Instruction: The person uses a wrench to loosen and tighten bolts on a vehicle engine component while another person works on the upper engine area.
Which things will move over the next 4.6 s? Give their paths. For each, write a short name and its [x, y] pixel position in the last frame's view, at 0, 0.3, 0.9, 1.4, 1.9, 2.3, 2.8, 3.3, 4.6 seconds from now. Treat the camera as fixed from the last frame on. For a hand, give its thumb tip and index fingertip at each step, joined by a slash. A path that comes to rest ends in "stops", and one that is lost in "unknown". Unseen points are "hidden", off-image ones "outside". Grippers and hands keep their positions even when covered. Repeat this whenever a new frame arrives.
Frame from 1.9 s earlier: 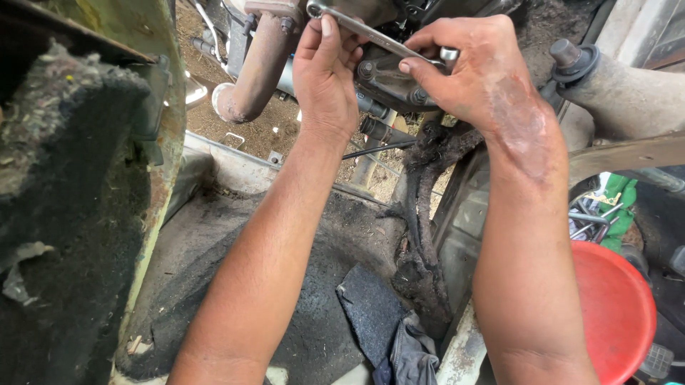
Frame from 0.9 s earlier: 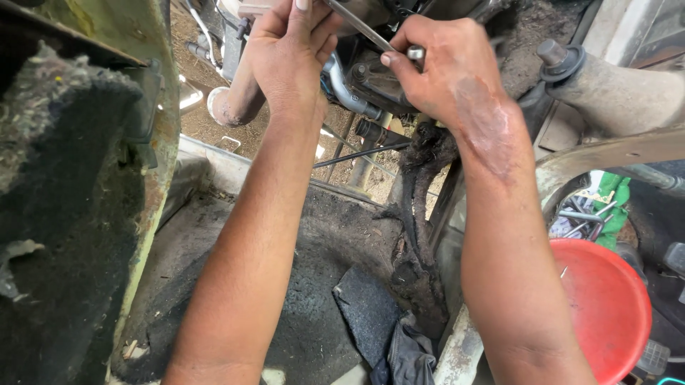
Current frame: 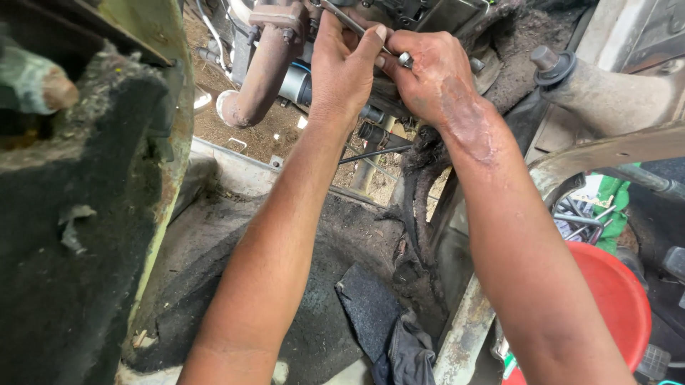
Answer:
silver combination wrench: [356, 28] [356, 20] [363, 28] [366, 27] [354, 30] [344, 42] [354, 42] [345, 43] [341, 61]
silver offset ring wrench: [406, 59] [403, 49] [403, 53] [408, 56] [405, 53] [422, 24] [411, 37] [399, 51] [388, 68]
left hand: [380, 31]/[368, 19] [381, 26]/[369, 16] [355, 11]/[367, 13] [340, 6]/[353, 10] [303, 6]/[328, 8] [286, 47]/[311, 41] [304, 45]/[306, 45] [322, 46]/[314, 35] [295, 53]/[299, 54]
right hand: [380, 60]/[380, 49] [381, 54]/[382, 42] [377, 65]/[384, 51] [383, 72]/[386, 57] [378, 72]/[374, 51] [379, 50]/[384, 28] [376, 56]/[382, 34] [363, 58]/[364, 37] [381, 85]/[380, 72]

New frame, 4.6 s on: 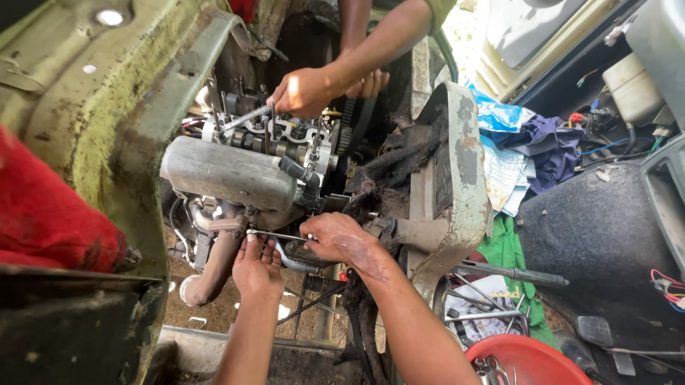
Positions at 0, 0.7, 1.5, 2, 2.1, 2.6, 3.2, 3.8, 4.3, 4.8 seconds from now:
silver offset ring wrench: [310, 235] [312, 235] [321, 233] [317, 235] [315, 234] [319, 240] [318, 237] [324, 239] [317, 243] [323, 238]
left hand: [250, 235]/[253, 234] [269, 234]/[262, 228] [257, 233]/[259, 229] [256, 231]/[256, 230] [255, 233]/[255, 230] [251, 235]/[255, 234] [264, 238]/[260, 232] [265, 239]/[259, 231] [257, 241]/[257, 238] [256, 237]/[258, 237]
right hand: [308, 246]/[306, 238] [297, 236]/[294, 229] [301, 241]/[301, 226] [312, 247]/[313, 240] [312, 248]/[314, 240] [311, 251]/[316, 243] [296, 240]/[300, 232] [313, 246]/[314, 239] [316, 252]/[311, 241] [305, 243]/[305, 235]

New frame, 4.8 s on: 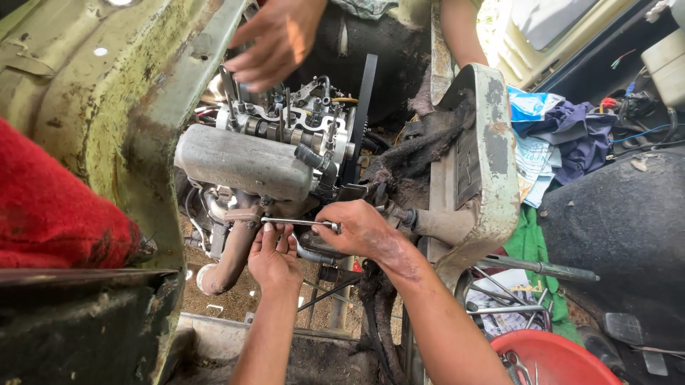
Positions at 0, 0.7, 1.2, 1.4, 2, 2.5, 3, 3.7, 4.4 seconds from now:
left hand: [267, 225]/[269, 225] [275, 220]/[277, 216] [267, 222]/[270, 222] [264, 223]/[267, 223] [259, 224]/[266, 224] [266, 222]/[268, 221] [276, 219]/[281, 215] [278, 222]/[278, 215] [289, 223]/[288, 220]
right hand: [317, 232]/[317, 223] [330, 238]/[331, 231] [330, 240]/[326, 229] [329, 242]/[323, 231] [327, 244]/[321, 237] [309, 228]/[308, 221] [307, 230]/[304, 216] [313, 218]/[306, 209] [309, 234]/[301, 222]

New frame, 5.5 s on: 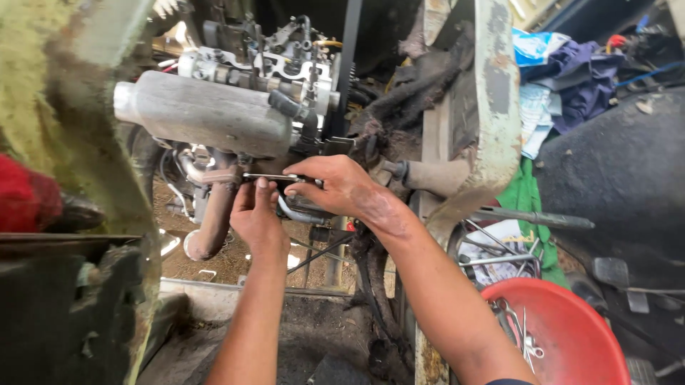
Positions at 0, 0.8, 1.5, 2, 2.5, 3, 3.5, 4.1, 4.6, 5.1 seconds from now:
silver combination wrench: [278, 178] [277, 181] [279, 180] [280, 180] [283, 177] [282, 184] [278, 180] [291, 192] [298, 192] [288, 186]
silver offset ring wrench: [318, 183] hidden hidden hidden hidden hidden hidden [423, 301] outside [458, 367]
left hand: [264, 179]/[262, 174] [262, 183]/[260, 176] [262, 180]/[256, 175] [268, 176]/[269, 179] [296, 175]/[295, 173] [304, 184]/[289, 176] [293, 179]/[296, 177] [301, 186]/[301, 190] [307, 186]/[305, 193] [289, 179]/[284, 177]
right hand: [290, 191]/[288, 170] [297, 188]/[302, 180] [298, 191]/[304, 184] [310, 192]/[320, 188] [308, 193]/[317, 185] [299, 186]/[304, 172] [294, 196]/[291, 182] outside [496, 377]/[505, 380] [459, 342]/[461, 325]

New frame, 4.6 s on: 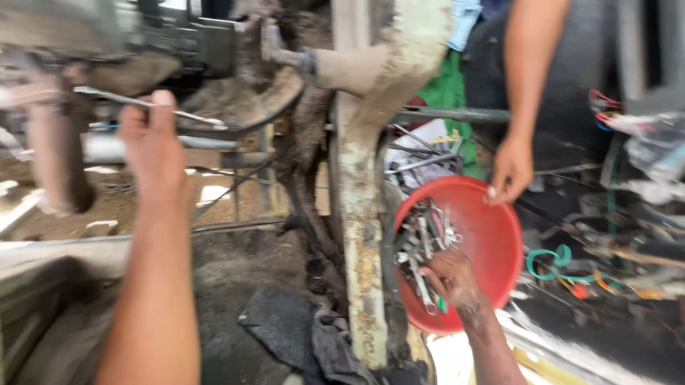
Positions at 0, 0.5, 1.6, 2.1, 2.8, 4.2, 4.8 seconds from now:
silver combination wrench: [150, 106] [132, 99] [114, 85] [80, 82] [104, 72] [106, 92] [97, 74]
silver offset ring wrench: [421, 283] [378, 282] hidden hidden hidden hidden hidden
left hand: [162, 95]/[164, 107] [128, 88]/[122, 86] [81, 100]/[101, 97] [70, 90]/[78, 82] [81, 86]/[83, 77] [79, 95]/[89, 96] [79, 97]/[82, 90]
right hand: [419, 271]/[428, 271] [378, 256]/[378, 239] [120, 93]/[92, 73] [99, 90]/[66, 69] [138, 79]/[123, 68] [128, 102]/[123, 88] [110, 79]/[81, 67]

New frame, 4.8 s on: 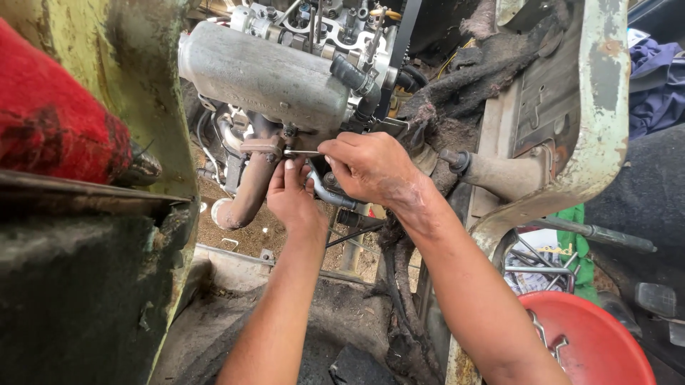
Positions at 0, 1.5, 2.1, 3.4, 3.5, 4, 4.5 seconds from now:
silver combination wrench: [316, 153] [321, 157] [301, 152] [311, 154] stops
left hand: [289, 161]/[291, 157] [308, 160]/[294, 148] [306, 167]/[295, 150] [294, 156]/[298, 160] [294, 156]/[298, 159] [297, 159]/[301, 155] [301, 162]/[292, 155]
right hand: [336, 162]/[325, 153] [342, 164]/[346, 165] [323, 171]/[323, 158] [341, 173]/[324, 157] [339, 167]/[323, 154] [339, 168]/[341, 165] [332, 169]/[334, 165]

